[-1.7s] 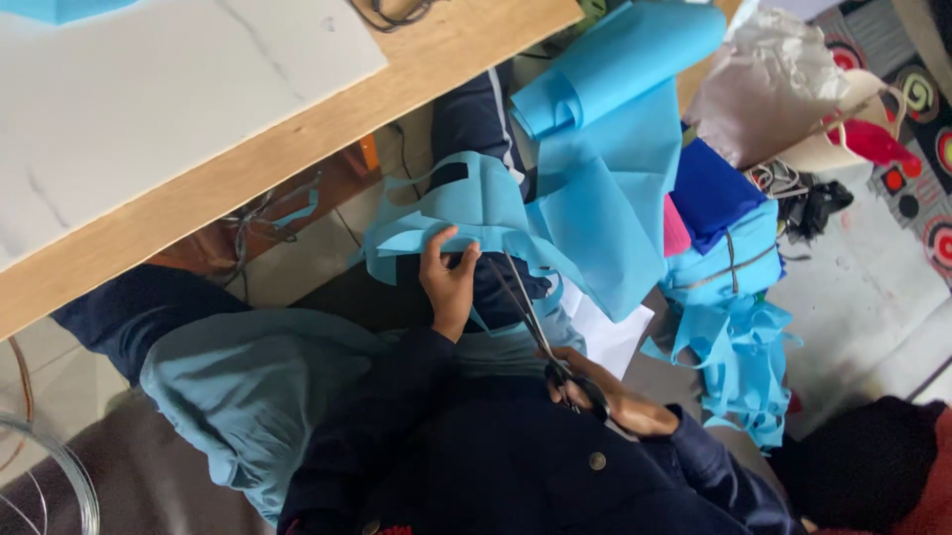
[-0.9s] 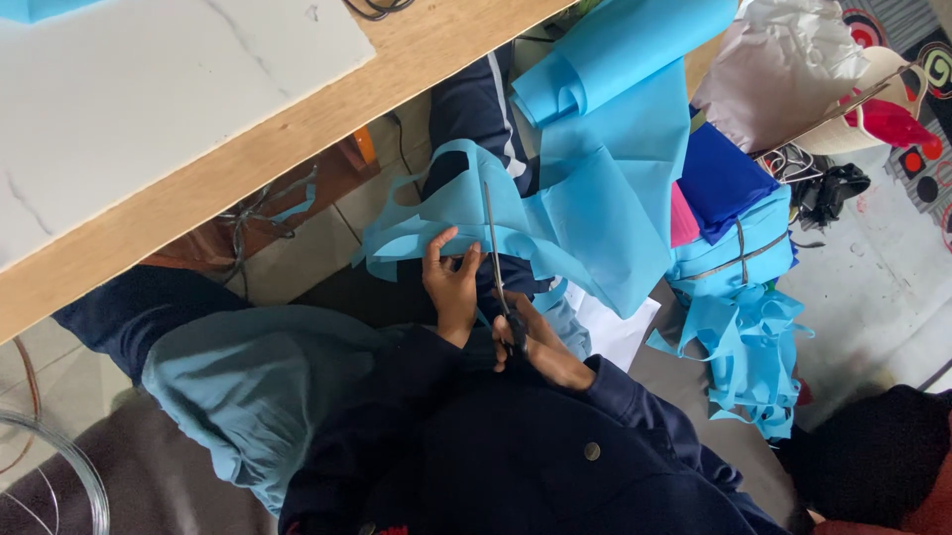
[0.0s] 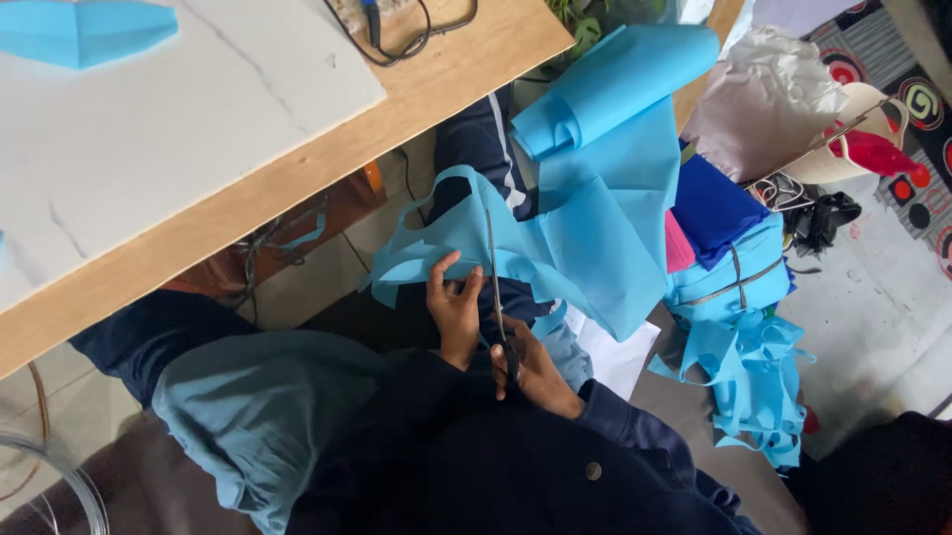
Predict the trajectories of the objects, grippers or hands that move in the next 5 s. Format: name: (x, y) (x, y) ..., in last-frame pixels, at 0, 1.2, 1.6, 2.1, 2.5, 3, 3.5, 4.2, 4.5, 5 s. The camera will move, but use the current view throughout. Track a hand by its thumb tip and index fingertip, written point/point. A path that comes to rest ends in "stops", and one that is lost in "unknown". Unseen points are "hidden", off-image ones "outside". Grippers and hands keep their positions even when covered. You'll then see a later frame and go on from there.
black-handled scissors: (501, 327) (545, 326) (536, 323) (530, 330) (505, 327) (510, 324) (511, 330) stops
light blue fabric sheet: (585, 250) (568, 239) (564, 236) (562, 236) (551, 238) (530, 233) (517, 239) (511, 243) stops
left hand: (477, 269)/(456, 256) (436, 244)/(420, 222) (434, 248)/(418, 226) (431, 249)/(413, 227) (439, 259)/(419, 234) (436, 268)/(393, 213) (437, 273)/(390, 211) (441, 281)/(404, 219) (451, 286)/(414, 220) (456, 292)/(415, 220)
right hand: (491, 348)/(488, 320) (568, 343)/(539, 342) (557, 345)/(531, 344) (551, 353)/(522, 347) (517, 355)/(494, 333) (525, 366)/(497, 325) (526, 384)/(498, 328) (529, 391)/(505, 333) stops

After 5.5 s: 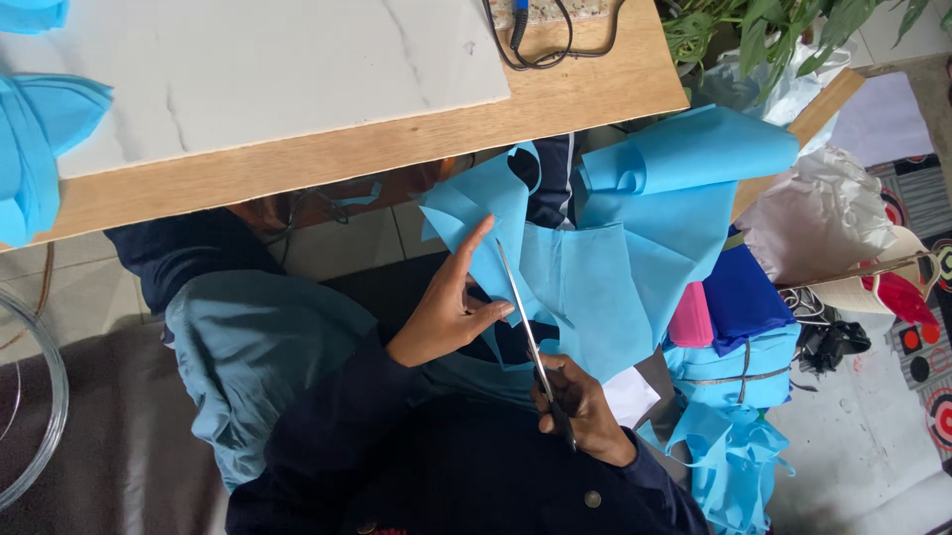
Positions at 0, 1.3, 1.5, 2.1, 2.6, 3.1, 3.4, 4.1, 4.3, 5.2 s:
black-handled scissors: (537, 358) (527, 353) (529, 347) (529, 347) (532, 349) (535, 350) (529, 348) (526, 345) (527, 346) (529, 334)
left hand: (513, 304)/(493, 220) (489, 274)/(466, 229) (501, 288)/(483, 241) (501, 293)/(475, 232) (512, 309)/(498, 241) (509, 314)/(495, 243) (491, 284)/(489, 245) (485, 274)/(474, 248) (484, 273)/(471, 245) (489, 283)/(471, 228)
right hand: (540, 422)/(531, 357) (532, 414)/(519, 349) (533, 409)/(521, 349) (529, 415)/(525, 351) (536, 415)/(527, 352) (533, 416)/(528, 349) (528, 415)/(526, 349) (523, 411)/(522, 348) (524, 411)/(522, 347) (539, 400)/(521, 340)

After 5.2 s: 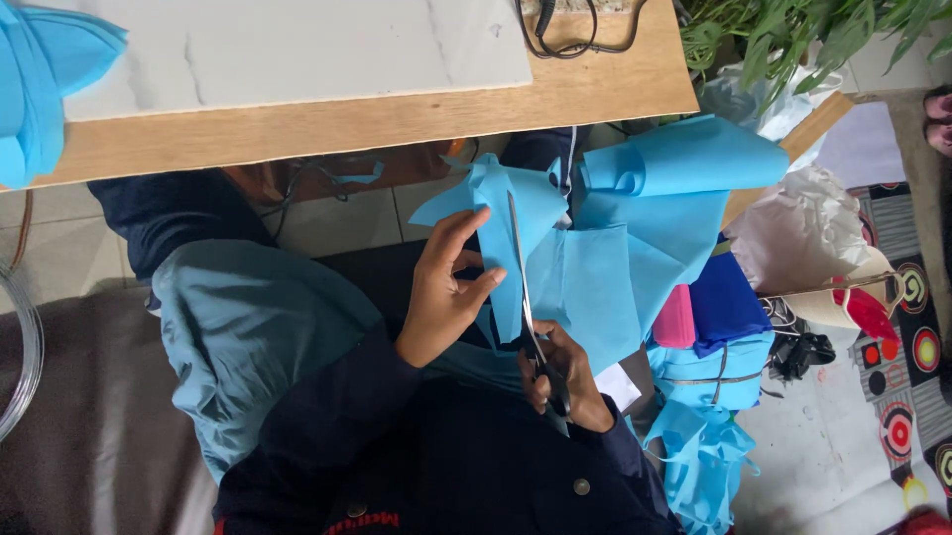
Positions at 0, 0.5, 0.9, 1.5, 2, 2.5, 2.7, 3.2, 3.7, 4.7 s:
light blue fabric sheet: (582, 278) (582, 277) (583, 278) (585, 278) (584, 277) (590, 277) (591, 277) (591, 275) (592, 277) (602, 281)
left hand: (496, 267)/(484, 210) (504, 269)/(478, 207) (504, 275)/(477, 207) (503, 274)/(477, 204) (501, 273)/(475, 203) (501, 284)/(485, 212) (506, 291)/(494, 220) (508, 296)/(497, 223) (510, 301)/(501, 227) (507, 309)/(506, 236)

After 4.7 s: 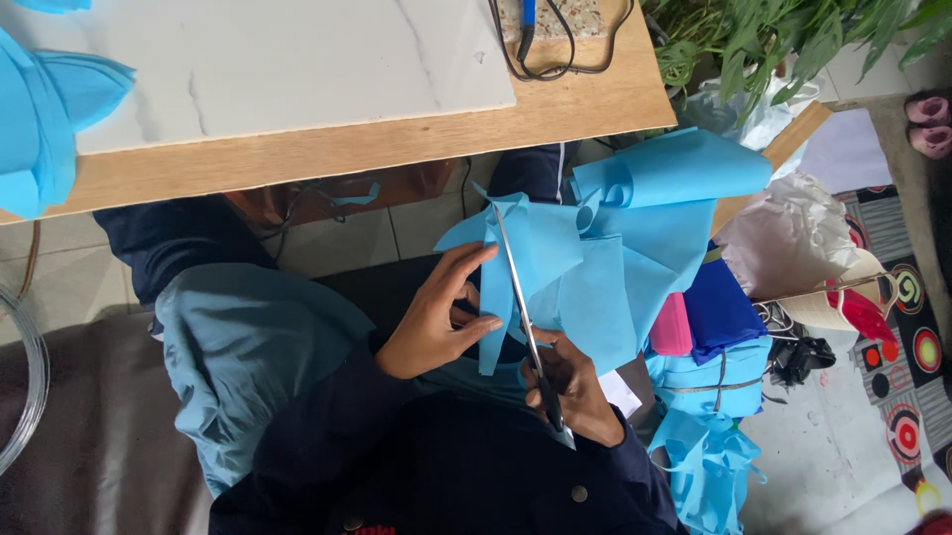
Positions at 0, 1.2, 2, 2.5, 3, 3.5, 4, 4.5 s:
black-handled scissors: (530, 333) (498, 321) (495, 327) (464, 345) (464, 312) (495, 315) (504, 323) (551, 316)
light blue fabric sheet: (589, 288) (576, 294) (564, 304) (537, 312) (546, 307) (565, 308) (569, 311) (581, 317)
light blue fabric petal: hidden (464, 330) (446, 335) (380, 351) (421, 349) (442, 348) (434, 359) (418, 358)
left hand: (499, 319)/(495, 249) (464, 292)/(470, 270) (444, 299)/(449, 267) (383, 310)/(386, 272) (426, 306)/(435, 269) (449, 306)/(464, 276) (449, 320)/(463, 287) (432, 314)/(445, 285)
right hand: (529, 396)/(522, 333) (510, 397)/(499, 332) (522, 403)/(500, 336) (512, 416)/(467, 343) (496, 402)/(467, 323) (520, 402)/(487, 325) (536, 410)/(497, 331) (568, 399)/(534, 325)

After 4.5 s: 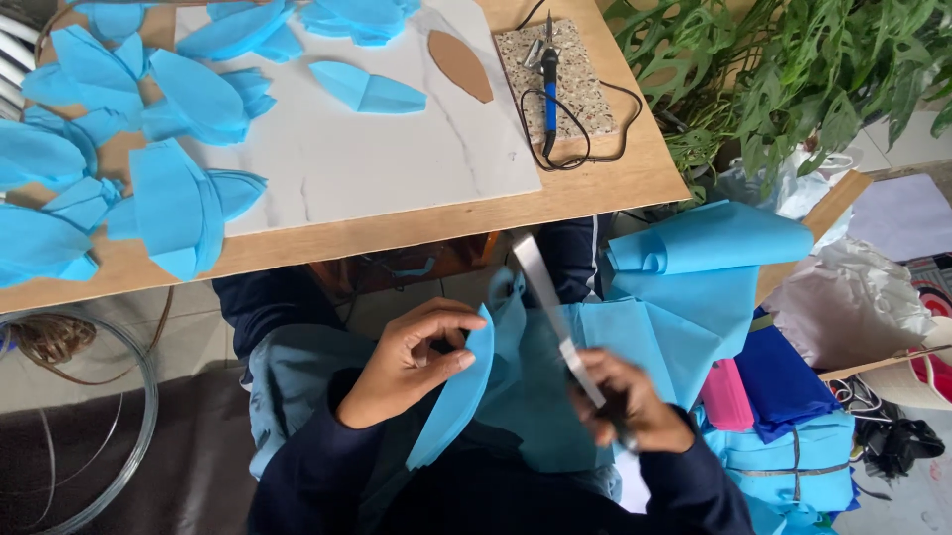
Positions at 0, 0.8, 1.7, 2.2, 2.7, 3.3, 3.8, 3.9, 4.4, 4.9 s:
black-handled scissors: (571, 354) (615, 120) (609, 125) stops
light blue fabric petal: (460, 391) (516, 313) (499, 279) (475, 264) (487, 288) (477, 283) (450, 312) (440, 311) (416, 302) (413, 280)
light blue fabric petal: hidden hidden hidden hidden (530, 247) (535, 241) (494, 175) (481, 158) (462, 157) (462, 157)
left hand: (472, 354)/(483, 330) (503, 284)/(495, 281) (477, 268)/(455, 255) (470, 277)/(470, 256) (473, 277)/(463, 251) (457, 272)/(453, 252) (424, 276)/(443, 262) (444, 284)/(439, 257) (414, 268)/(411, 240) (375, 269)/(409, 242)
right hand: (595, 437)/(564, 371) (619, 163)/(626, 135) (503, 319)/(522, 296) (490, 301)/(490, 297) (515, 283)/(522, 288) (542, 263)/(531, 266) (507, 216)/(504, 230) (497, 198)/(494, 200) (457, 258)/(468, 256) (453, 313)/(443, 316)

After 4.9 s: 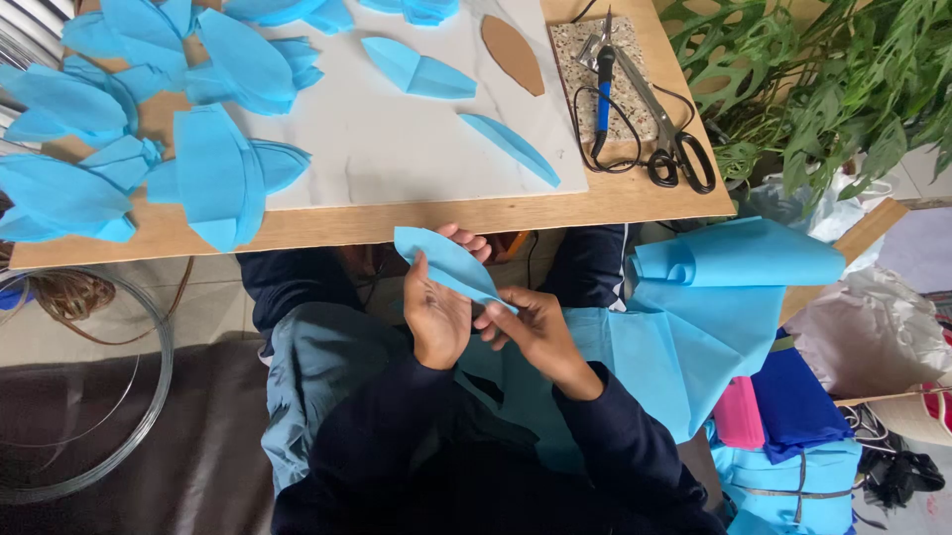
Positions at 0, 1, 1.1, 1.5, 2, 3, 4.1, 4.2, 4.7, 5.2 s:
light blue fabric sheet: (613, 357) (613, 357) (613, 357) (613, 357) (613, 357) (613, 357) (613, 357) (613, 357) (603, 364) (582, 340)
light blue fabric petal: (452, 267) (472, 251) (470, 246) (469, 240) (389, 20) (453, 71) (453, 71) hidden hidden hidden
light blue fabric petal: (512, 147) (512, 147) (512, 147) (512, 147) (512, 147) (503, 142) (514, 147) (519, 169) stops
left hand: (417, 254)/(451, 229) (459, 224)/(451, 242) (455, 219)/(447, 237) (451, 212)/(445, 229) outside/(339, 9) (501, 191)/(509, 162) (520, 216)/(535, 160) (507, 255)/(517, 226) (478, 382)/(487, 331) (405, 308)/(414, 293)
right hand: (491, 306)/(479, 307) (500, 304)/(500, 294) (500, 305)/(501, 289) (506, 295)/(499, 283) (567, 283)/(555, 271) (503, 216)/(512, 193) (570, 327)/(574, 292) (555, 385)/(562, 339) (593, 473)/(593, 395) (623, 451)/(626, 394)

